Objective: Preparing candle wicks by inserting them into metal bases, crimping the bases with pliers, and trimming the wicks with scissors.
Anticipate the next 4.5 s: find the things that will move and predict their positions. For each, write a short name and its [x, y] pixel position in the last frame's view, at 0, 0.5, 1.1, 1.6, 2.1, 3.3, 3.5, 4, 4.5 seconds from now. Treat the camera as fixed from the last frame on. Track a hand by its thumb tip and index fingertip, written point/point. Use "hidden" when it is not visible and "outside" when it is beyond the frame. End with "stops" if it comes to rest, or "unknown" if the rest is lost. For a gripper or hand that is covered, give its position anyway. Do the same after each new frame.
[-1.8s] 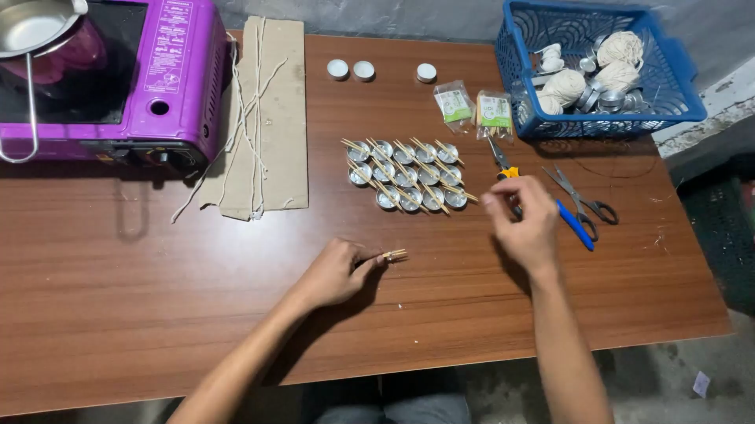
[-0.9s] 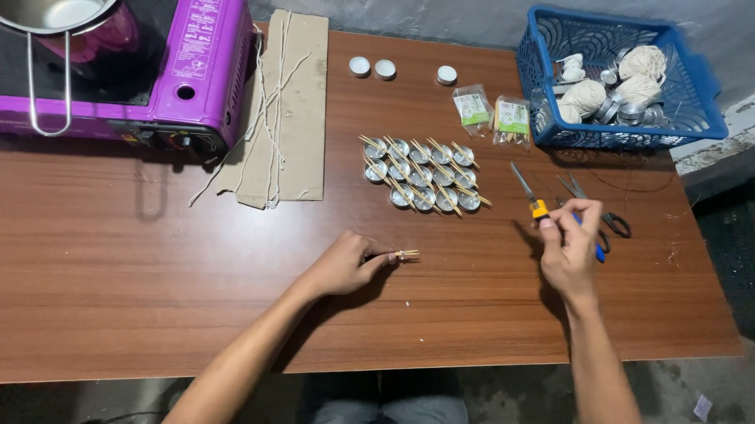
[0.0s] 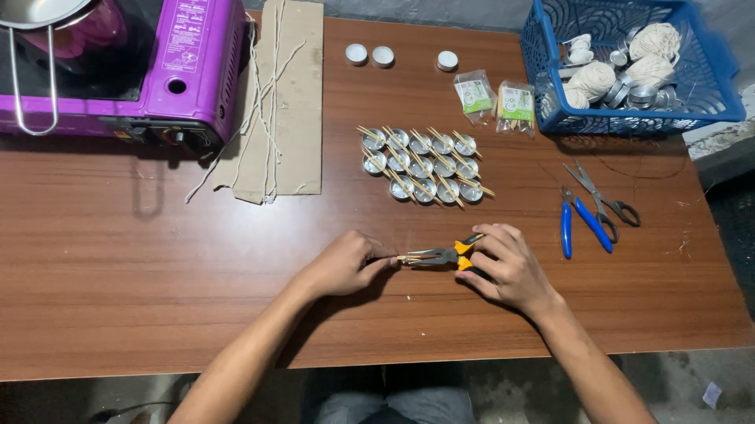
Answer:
left hand: [395, 261]/[389, 271] [396, 260]/[384, 274] [399, 261]/[387, 275] [398, 263]/[400, 270] [397, 265]/[404, 266] [395, 267]/[408, 260] [394, 267]/[409, 259] [397, 266]/[411, 260] [400, 266]/[398, 273]

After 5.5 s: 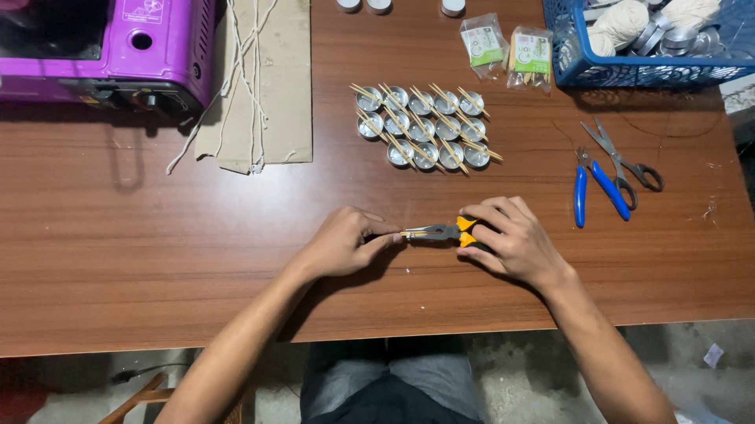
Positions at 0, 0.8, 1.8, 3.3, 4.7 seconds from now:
yellow and black needle-nose pliers: [460, 232] [484, 207] [442, 194] [428, 210] [429, 219]
toothpick pair clamping a wick: [406, 234] [400, 208] [414, 225] [395, 203] [398, 210]
left hand: [400, 237]/[405, 242] [390, 214]/[406, 207] [407, 228]/[425, 229] [387, 208]/[402, 209] [388, 216]/[402, 225]
right hand: [457, 251]/[481, 242] [472, 231]/[501, 231] [423, 232]/[429, 222] [434, 234]/[436, 239] [434, 241]/[436, 245]

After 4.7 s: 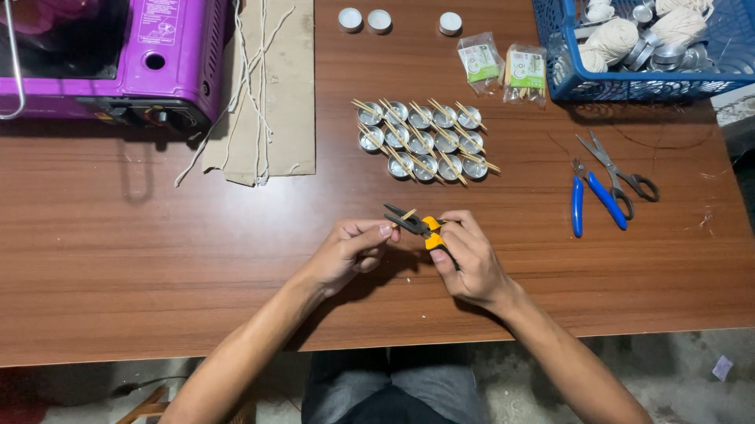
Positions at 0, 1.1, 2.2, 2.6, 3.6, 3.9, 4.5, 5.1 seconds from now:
yellow and black needle-nose pliers: [428, 231] [431, 233] [430, 235] [443, 218] [428, 228] stops
left hand: [388, 228]/[402, 237] [393, 233]/[405, 242] [395, 240]/[409, 237] [382, 222]/[393, 215] [388, 224]/[398, 218] [387, 222]/[397, 218] [386, 220]/[396, 212] [389, 220]/[402, 216]
right hand: [434, 253]/[436, 257] [436, 258]/[435, 253] [432, 264]/[437, 256] [449, 249]/[447, 243] [435, 249]/[431, 256] [437, 246]/[432, 259] [437, 246]/[437, 260] [438, 245]/[432, 256]

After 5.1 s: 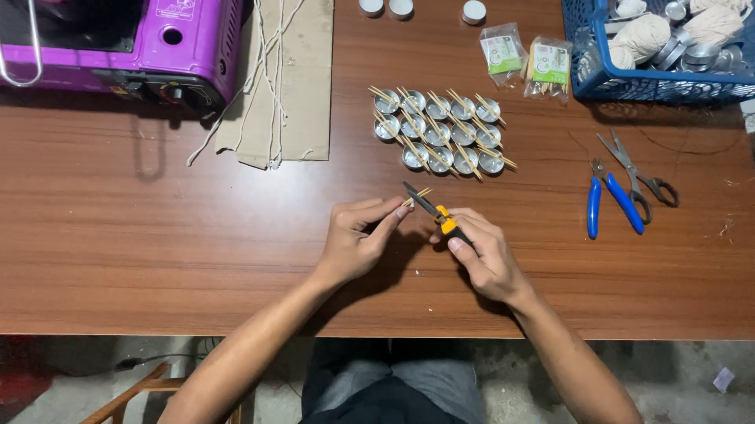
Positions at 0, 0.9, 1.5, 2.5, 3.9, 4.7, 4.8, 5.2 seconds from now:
yellow and black needle-nose pliers: [444, 219] [449, 210] [459, 213] [448, 221] [483, 210] [554, 141] stops
toothpick pair clamping a wick: [412, 201] [403, 202] [404, 206] [416, 213] [393, 195] [375, 177] [374, 173] [375, 180]
blue-handled cutters: [605, 197] [605, 197] [605, 197] [605, 197] [605, 197] [623, 204] [623, 204] [615, 202]
left hand: [402, 209]/[415, 205] [396, 208]/[408, 204] [393, 211]/[404, 222] [404, 218]/[417, 222] [383, 203]/[398, 202] [367, 185]/[372, 189] [363, 182]/[371, 188] [361, 184]/[373, 194]
right hand: [451, 237]/[442, 248] [452, 232]/[453, 237] [458, 236]/[455, 234] [449, 241]/[454, 248] [485, 240]/[493, 234] [548, 161]/[567, 158] [542, 163]/[562, 162] [653, 40]/[671, 51]

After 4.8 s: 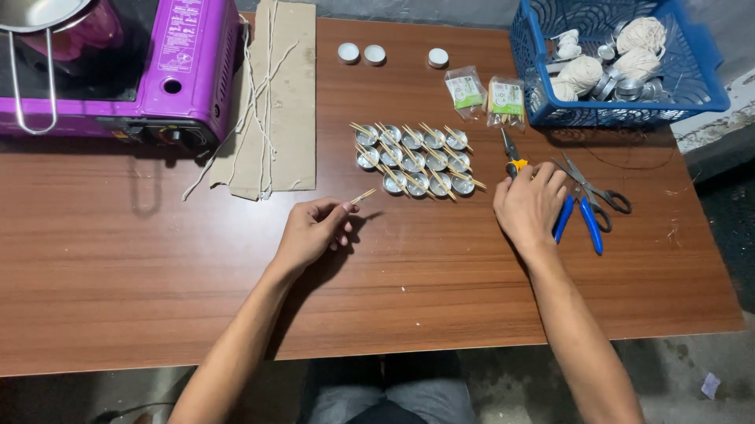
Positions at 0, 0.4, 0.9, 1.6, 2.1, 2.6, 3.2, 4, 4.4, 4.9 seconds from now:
toothpick pair clamping a wick: [359, 198] [361, 204] [364, 209] [358, 204] [331, 181] [328, 175] [370, 212] [369, 180] stops
empty aluminium tealight cup: hidden hidden hidden hidden [430, 155] [369, 181] stops
left hand: [349, 206]/[357, 211] [347, 208]/[359, 217] [350, 212]/[360, 219] [345, 209]/[355, 217] [320, 195]/[333, 193] [317, 189]/[329, 190] [358, 217]/[365, 224] [334, 193]/[347, 195] stops
right hand: [509, 182]/[526, 181] [587, 77]/[602, 85] [563, 64]/[588, 80] [583, 75]/[599, 101] [442, 174]/[436, 167] [376, 188]/[380, 185] [386, 212]/[383, 206] [388, 190]/[389, 191] [386, 187]/[389, 190] [384, 195]/[388, 197]

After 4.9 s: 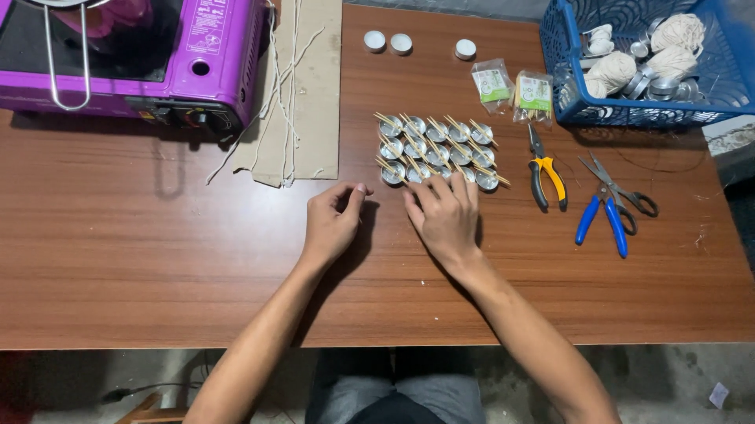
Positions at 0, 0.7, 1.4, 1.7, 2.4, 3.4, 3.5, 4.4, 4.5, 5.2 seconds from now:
left hand: [361, 187]/[372, 191] [392, 188]/[378, 178] [385, 193]/[376, 185] [347, 185]/[343, 181] [293, 167]/[287, 157] [337, 191]/[338, 186] [357, 201]/[358, 197] [371, 205]/[373, 193] stops
right hand: [408, 188]/[412, 190] [462, 235]/[466, 237] [481, 230]/[483, 233] [504, 207]/[501, 205] [521, 209]/[520, 212] [546, 210]/[545, 213] [558, 195]/[558, 195] [530, 116]/[533, 117] [531, 115]/[535, 116] [540, 119]/[542, 123]

